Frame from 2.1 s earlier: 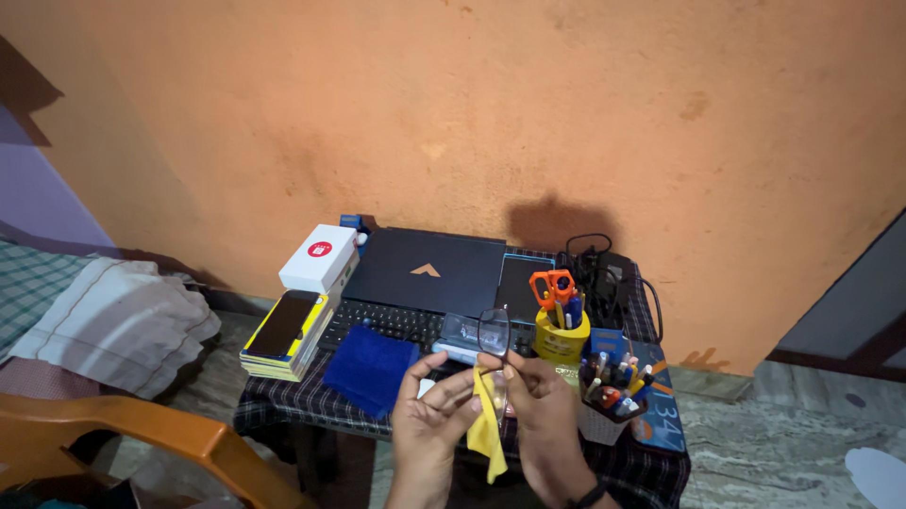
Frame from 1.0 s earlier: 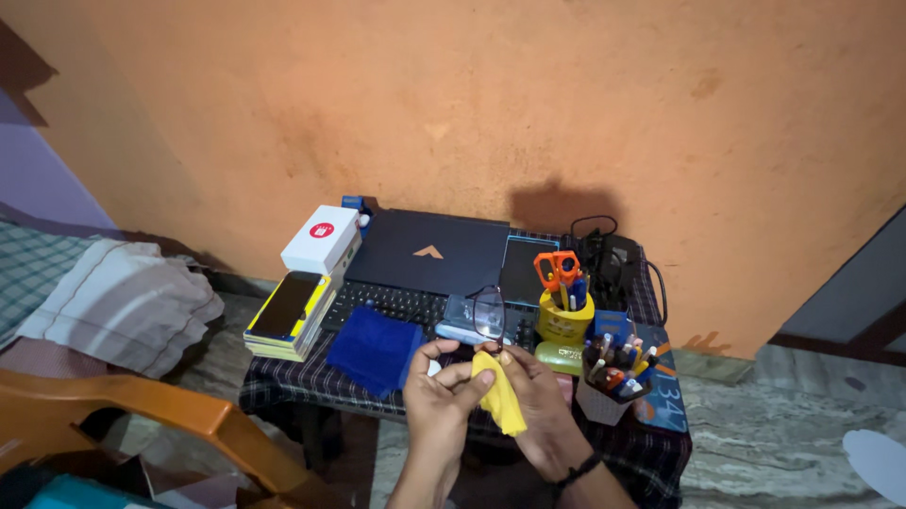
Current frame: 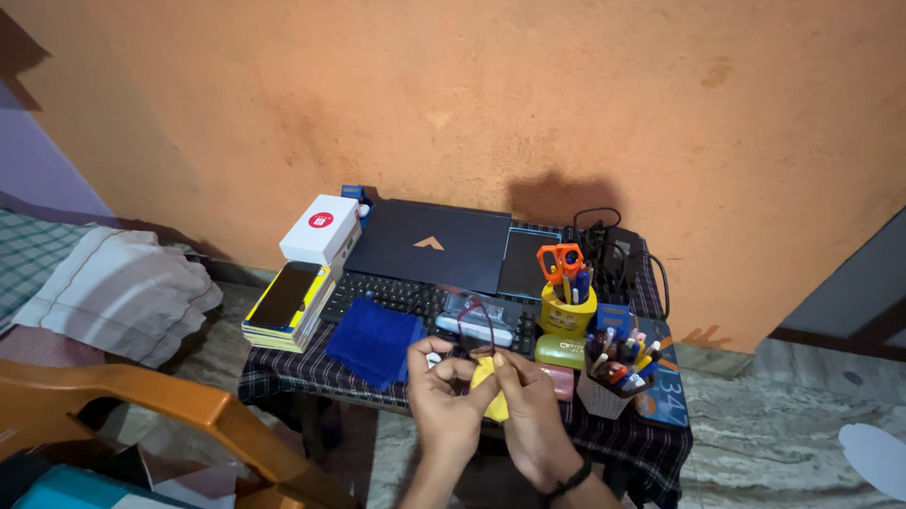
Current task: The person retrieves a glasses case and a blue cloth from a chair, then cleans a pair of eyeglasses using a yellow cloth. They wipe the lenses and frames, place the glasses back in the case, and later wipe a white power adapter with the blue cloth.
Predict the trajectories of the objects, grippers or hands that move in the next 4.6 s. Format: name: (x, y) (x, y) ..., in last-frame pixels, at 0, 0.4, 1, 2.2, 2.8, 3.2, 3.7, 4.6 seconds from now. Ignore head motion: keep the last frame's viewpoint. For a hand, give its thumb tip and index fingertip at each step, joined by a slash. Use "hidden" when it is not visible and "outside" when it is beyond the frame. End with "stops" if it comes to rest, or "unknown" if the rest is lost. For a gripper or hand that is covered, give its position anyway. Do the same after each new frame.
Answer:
thin-framed eyeglasses: (484, 349) (487, 347) (498, 322) (496, 335) (510, 339) (514, 340) (511, 344) (522, 349)
yellow cleaning cloth: (490, 387) (487, 384) (495, 359) (492, 364) (501, 373) (497, 381) (507, 392) (471, 386)
left hand: (496, 370)/(452, 344) (491, 373)/(455, 344) (494, 344)/(465, 322) (480, 341)/(463, 331) (504, 375)/(475, 334) (489, 364)/(458, 339) (512, 385)/(475, 341) (461, 377)/(453, 354)
right hand: (498, 357)/(478, 355) (496, 356)/(480, 351) (510, 326)/(492, 328) (512, 349)/(490, 344) (523, 343)/(508, 343) (524, 343)/(510, 344) (527, 349)/(513, 351) (538, 344)/(518, 352)

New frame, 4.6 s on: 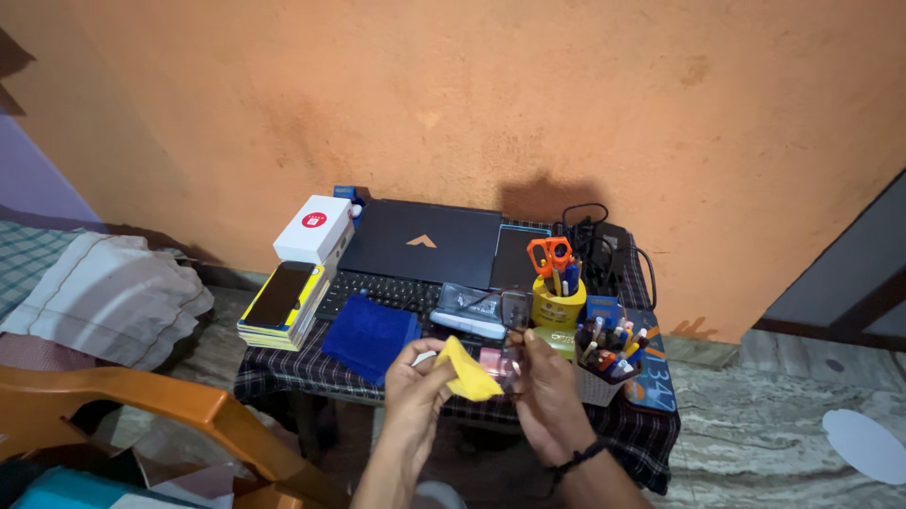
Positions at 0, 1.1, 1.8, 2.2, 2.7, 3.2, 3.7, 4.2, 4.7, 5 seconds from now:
thin-framed eyeglasses: (515, 336) (519, 329) (534, 329) (540, 340) (516, 331) (518, 335) (532, 329) (547, 325) (564, 311) (552, 335)
yellow cleaning cloth: (467, 373) (502, 387) (471, 390) (427, 327) (460, 308) (494, 325) (467, 330) (456, 335) (435, 415) (479, 454)
left hand: (457, 364)/(449, 343) (499, 374)/(499, 361) (457, 383)/(467, 350) (394, 348)/(408, 312) (425, 303)/(431, 279) (485, 312)/(493, 290) (456, 320)/(463, 305) (449, 325)/(449, 315) (424, 369)/(418, 380) (481, 377)/(478, 366)
right hand: (530, 331)/(512, 340) (535, 311)/(519, 286) (534, 322)/(530, 321) (538, 327)/(537, 330) (531, 315)/(524, 342) (527, 315)/(521, 346) (541, 317)/(534, 344) (564, 312)/(562, 339) (576, 308)/(564, 321) (549, 312)/(553, 335)

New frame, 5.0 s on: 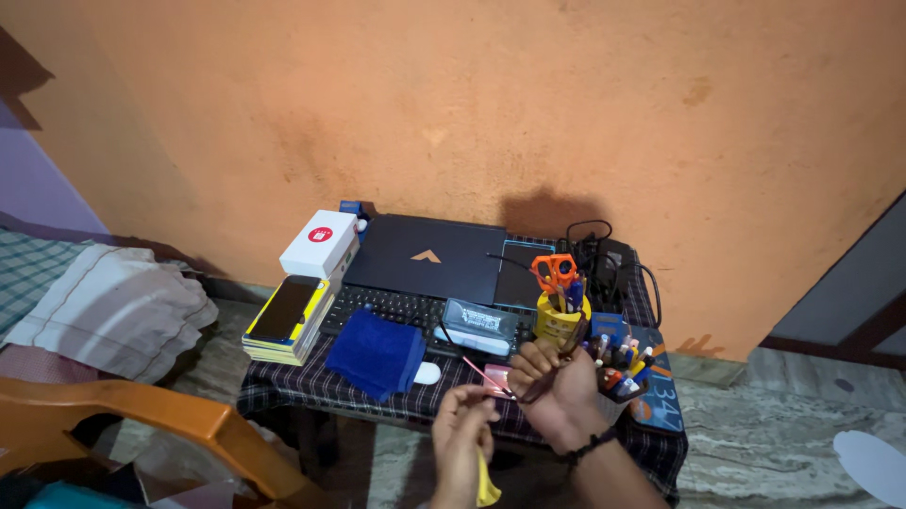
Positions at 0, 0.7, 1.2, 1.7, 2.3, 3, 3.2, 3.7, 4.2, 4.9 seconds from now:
thin-framed eyeglasses: (559, 361) (525, 366) (529, 376) (488, 359) (480, 318) (481, 323) (501, 340) (503, 342) (496, 322) (501, 324)
yellow cleaning cloth: (484, 484) (440, 392) (436, 400) (432, 406) (418, 357) (426, 364) hidden hidden hidden (496, 378)
translucent grey glasses case: (477, 328) (477, 328) (477, 328) (477, 328) (477, 328) (477, 328) (479, 326) (444, 305) (443, 313) (503, 362)
left hand: (486, 402)/(483, 390) (470, 362)/(462, 331) (481, 385)/(496, 367) (454, 352)/(449, 339) (447, 324)/(451, 319) (454, 323)/(457, 318) (452, 332)/(460, 320) (428, 334)/(430, 331) (430, 345)/(430, 339) (479, 361)/(470, 331)
right hand: (555, 337)/(560, 361) (573, 317)/(546, 326) (545, 343)/(528, 353) (530, 348)/(523, 351) (513, 329)/(513, 326) (515, 355)/(519, 347) (532, 376)/(538, 368) (529, 373)/(533, 370) (516, 343)/(518, 328) (528, 353)/(525, 357)

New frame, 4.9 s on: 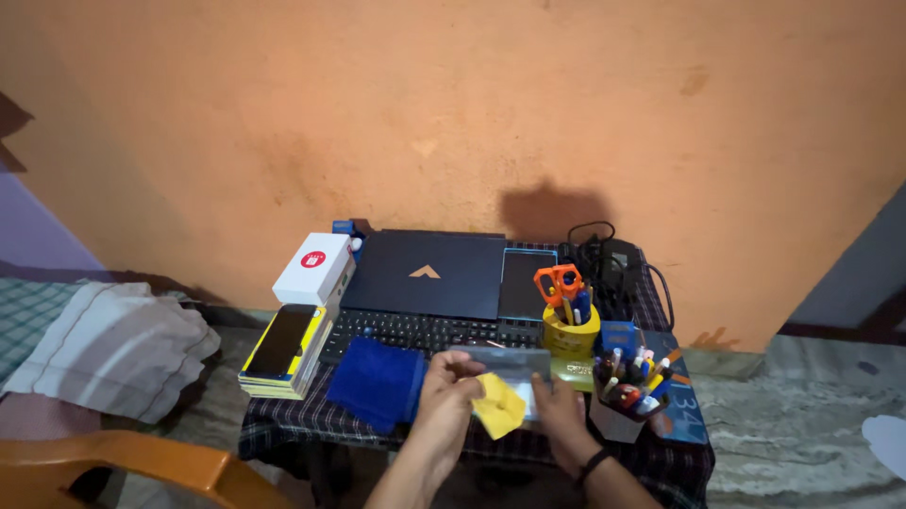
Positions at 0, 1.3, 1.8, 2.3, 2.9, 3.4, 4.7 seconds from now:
yellow cleaning cloth: (497, 404) (502, 400) (499, 407) (541, 406) (518, 413) (510, 400) (519, 398)
translucent grey glasses case: (505, 382) (513, 375) (510, 378) (519, 374) (509, 374) (513, 371) (524, 375)
left hand: (478, 388)/(467, 356) (475, 365)/(475, 370) (475, 396)/(467, 371) (504, 386)/(510, 373) (484, 394)/(481, 356) (489, 371)/(471, 343) (480, 381)/(481, 346)
right hand: (531, 370)/(529, 374) (532, 401)/(536, 379) (532, 395)/(537, 375) (541, 392)/(538, 372) (540, 396)/(534, 370) (539, 390)/(533, 376) (537, 399)/(526, 374)

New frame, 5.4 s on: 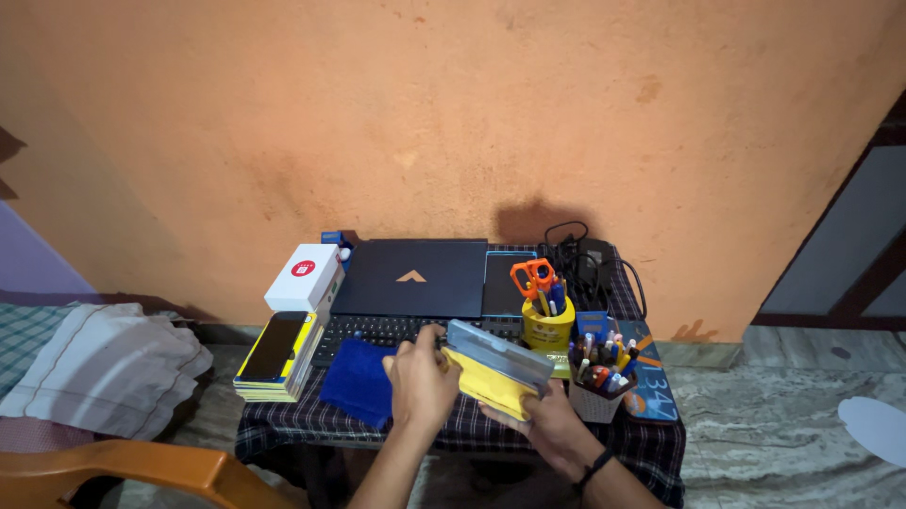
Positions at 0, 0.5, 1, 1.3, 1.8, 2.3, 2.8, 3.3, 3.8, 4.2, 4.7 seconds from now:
thin-framed eyeglasses: hidden hidden hidden hidden (482, 342) (485, 342) (472, 348) (454, 342) (461, 340) (458, 331) (467, 348)
yellow cleaning cloth: (490, 385) (487, 381) (488, 387) (488, 391) (487, 395) (440, 339) (431, 334) (446, 354) (459, 348) (464, 347) (472, 352)
translucent grey glasses case: (495, 368) (500, 365) (500, 371) (495, 373) (489, 377) (436, 328) (427, 324) (451, 338) (451, 332) (459, 334) (462, 337)
left hand: (451, 368)/(442, 334) (460, 360)/(451, 355) (450, 366)/(444, 361) (447, 365)/(447, 366) (452, 377)/(443, 369) (410, 333)/(400, 329) (397, 326)/(388, 323) (417, 334)/(410, 332) (438, 347)/(451, 330) (433, 334)/(443, 327) (452, 345)/(456, 345)
right hand: (516, 401)/(515, 359) (508, 387)/(504, 362) (513, 385)/(512, 368) (517, 394)/(512, 369) (520, 389)/(518, 382) (498, 354)/(504, 344) (494, 353)/(496, 353) (478, 348)/(482, 343) (466, 340)/(470, 332) (473, 355)/(490, 329) (474, 363)/(490, 333)

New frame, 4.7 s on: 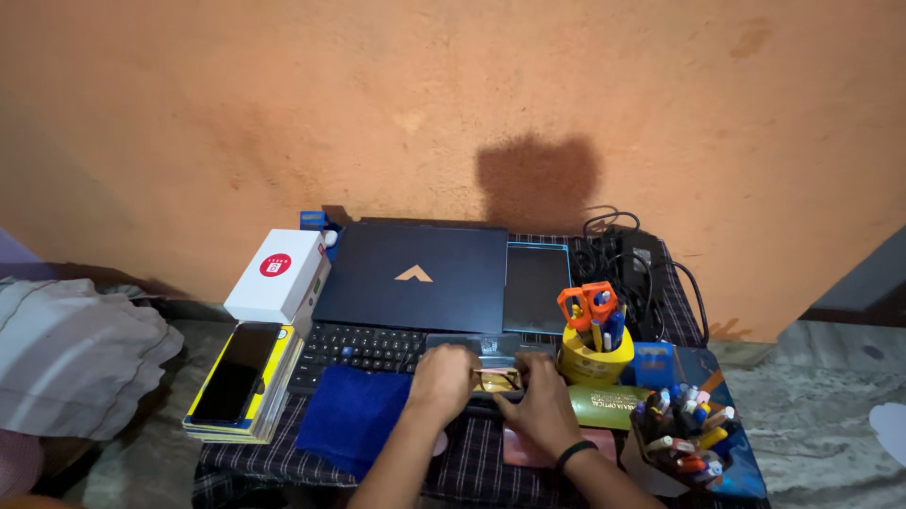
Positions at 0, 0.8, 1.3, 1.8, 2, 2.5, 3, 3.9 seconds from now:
thin-framed eyeglasses: (490, 379) (472, 380) (471, 383) hidden hidden hidden hidden hidden
yellow cleaning cloth: (495, 382) (472, 383) (469, 386) hidden hidden hidden hidden hidden
translucent grey glasses case: (484, 365) (473, 368) (471, 375) (472, 391) (477, 388) (481, 374) (476, 368) (433, 435)
pink glasses case: (555, 447) (555, 447) (555, 447) (555, 447) (555, 447) (555, 447) (555, 447) (559, 468)
left hand: (471, 376)/(475, 374) (453, 390)/(430, 320) (438, 370)/(435, 354) (457, 398)/(452, 371) (465, 414)/(454, 369) (475, 410)/(457, 359) (463, 384)/(430, 358) (408, 424)/(380, 419)
right hand: (498, 398)/(519, 359) (494, 398)/(520, 362) (492, 399)/(523, 346) (501, 389)/(508, 360) (503, 383)/(518, 351) (506, 376)/(517, 349) (509, 359)/(506, 359) (564, 482)/(555, 443)

